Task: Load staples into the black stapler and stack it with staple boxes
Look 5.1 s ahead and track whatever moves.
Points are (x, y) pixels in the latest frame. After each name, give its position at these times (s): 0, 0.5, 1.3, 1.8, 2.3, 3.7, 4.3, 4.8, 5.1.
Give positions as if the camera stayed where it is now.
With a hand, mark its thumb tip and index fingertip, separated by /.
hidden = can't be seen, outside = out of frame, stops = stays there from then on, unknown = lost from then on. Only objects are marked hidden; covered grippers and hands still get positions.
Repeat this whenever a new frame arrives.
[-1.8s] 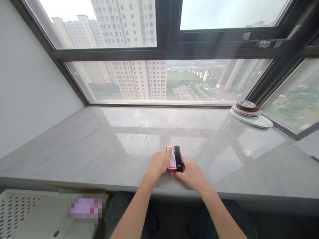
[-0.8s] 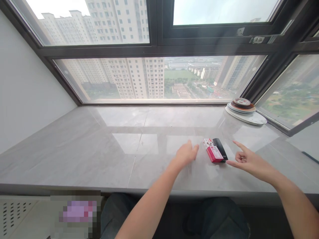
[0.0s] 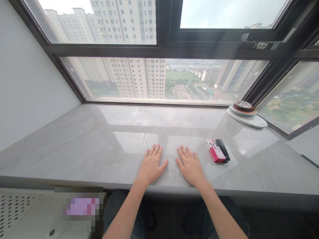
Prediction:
small white patterned box: (211, 143) (211, 143) (211, 143) (211, 143) (211, 143) (211, 143) (211, 143) (211, 143) (204, 143)

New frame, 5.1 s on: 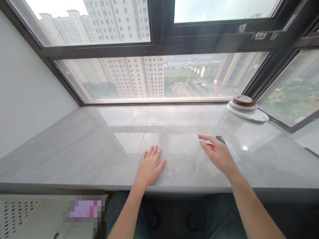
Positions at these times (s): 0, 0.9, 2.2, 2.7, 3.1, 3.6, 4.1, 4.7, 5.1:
black stapler: (221, 140) (182, 151) (181, 153) (181, 153) (181, 153) (168, 152) (170, 152) (181, 151) (181, 153)
small white patterned box: (200, 140) (175, 141) (164, 137) stops
red and white staple box: hidden hidden (166, 157) (166, 157) (166, 154) (171, 164) (171, 165) (171, 165) (174, 165)
red and white staple box: (212, 147) (176, 154) (145, 142) (142, 159) stops
left hand: (164, 160)/(163, 148) (164, 160)/(163, 148) (152, 144)/(147, 138) (148, 159)/(145, 153) (170, 153)/(163, 143) (175, 171)/(172, 157) (172, 170)/(171, 155) (166, 172)/(167, 157) (167, 172)/(168, 164)
right hand: (203, 143)/(200, 137) (183, 145)/(180, 148) (184, 148)/(183, 145) (183, 148)/(183, 146) (183, 148)/(183, 145) (171, 153)/(166, 149) (170, 146)/(169, 143) (206, 155)/(204, 146) (180, 164)/(182, 171)

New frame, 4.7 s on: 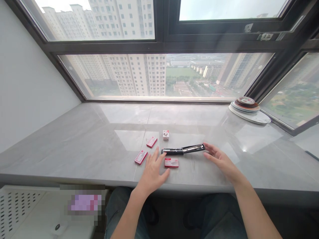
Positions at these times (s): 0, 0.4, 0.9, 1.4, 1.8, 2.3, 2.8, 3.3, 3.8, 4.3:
black stapler: (183, 150) (184, 151) (184, 151) (184, 151) (184, 151) (184, 151) (184, 151) (184, 151) (181, 151) (173, 147)
left hand: (167, 170)/(169, 155) (168, 170)/(169, 162) (169, 170)/(168, 159) (169, 168)/(168, 155) (168, 168)/(167, 158) (167, 168)/(169, 162) (165, 162)/(167, 158) (165, 162)/(168, 157) (174, 165)/(171, 153) (174, 167)/(171, 153)
right hand: (207, 154)/(205, 146) (181, 163)/(182, 169) (185, 158)/(188, 162) (171, 153)/(170, 151) (168, 150)/(167, 151) (171, 166)/(170, 168) (183, 165)/(181, 159) (177, 168)/(177, 161) (200, 153)/(199, 148) (175, 145)/(178, 142)

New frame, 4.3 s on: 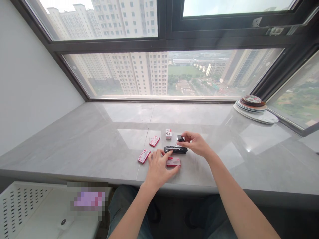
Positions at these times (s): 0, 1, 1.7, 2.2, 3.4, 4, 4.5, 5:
black stapler: (177, 147) (188, 153) (187, 154) (181, 156) (135, 145) stops
small white patterned box: (168, 134) (168, 134) (168, 134) (166, 138) (130, 138) stops
red and white staple box: (173, 161) (151, 159) hidden hidden hidden hidden (128, 150) (128, 150)
red and white staple box: (155, 141) (155, 141) (157, 138) (160, 138) hidden hidden (124, 141) (124, 141)
red and white staple box: (144, 156) (145, 155) hidden hidden hidden hidden (121, 151) (121, 151)
left hand: (178, 166)/(174, 152) (153, 160)/(149, 156) (170, 149)/(165, 133) (170, 147)/(171, 137) (130, 144)/(132, 137) (128, 145)/(131, 136) (170, 155)/(171, 145) (173, 156)/(170, 145)
right hand: (179, 144)/(182, 141) (186, 149)/(190, 150) (186, 148)/(188, 149) (182, 147)/(180, 150) (138, 145)/(138, 138) (137, 156)/(135, 142) (176, 156)/(177, 144) (178, 157)/(179, 145)

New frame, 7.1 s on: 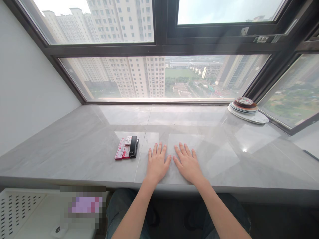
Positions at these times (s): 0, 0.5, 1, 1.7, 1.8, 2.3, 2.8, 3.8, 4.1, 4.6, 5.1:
black stapler: (134, 147) (134, 147) (134, 147) (134, 147) (134, 147) (134, 147) (134, 147) (163, 145) (164, 143) (176, 143) (176, 144)

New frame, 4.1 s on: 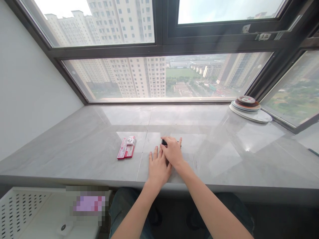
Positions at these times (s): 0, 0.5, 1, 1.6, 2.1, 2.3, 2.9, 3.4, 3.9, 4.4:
black stapler: (165, 143) (177, 143) stops
red and white staple box: (129, 151) (129, 151) (129, 151) (157, 165) (175, 161) (176, 160) (169, 160) (169, 160) (176, 161) (175, 161)
left hand: (171, 160)/(168, 147) (170, 159)/(166, 146) (155, 156)/(151, 145) (155, 169)/(157, 162) (170, 166)/(171, 158) (170, 166)/(171, 156) (168, 166)/(171, 154) (169, 166)/(171, 154) (166, 158)/(166, 157) (163, 151)/(164, 150)
right hand: (163, 143)/(161, 139) (193, 135)/(190, 134) (199, 149)/(205, 139) (185, 158)/(183, 162) (182, 157)/(186, 163) (183, 156)/(186, 159) (174, 159)/(174, 162) (175, 158)/(174, 159) (183, 165)/(181, 159) (175, 164)/(174, 157)

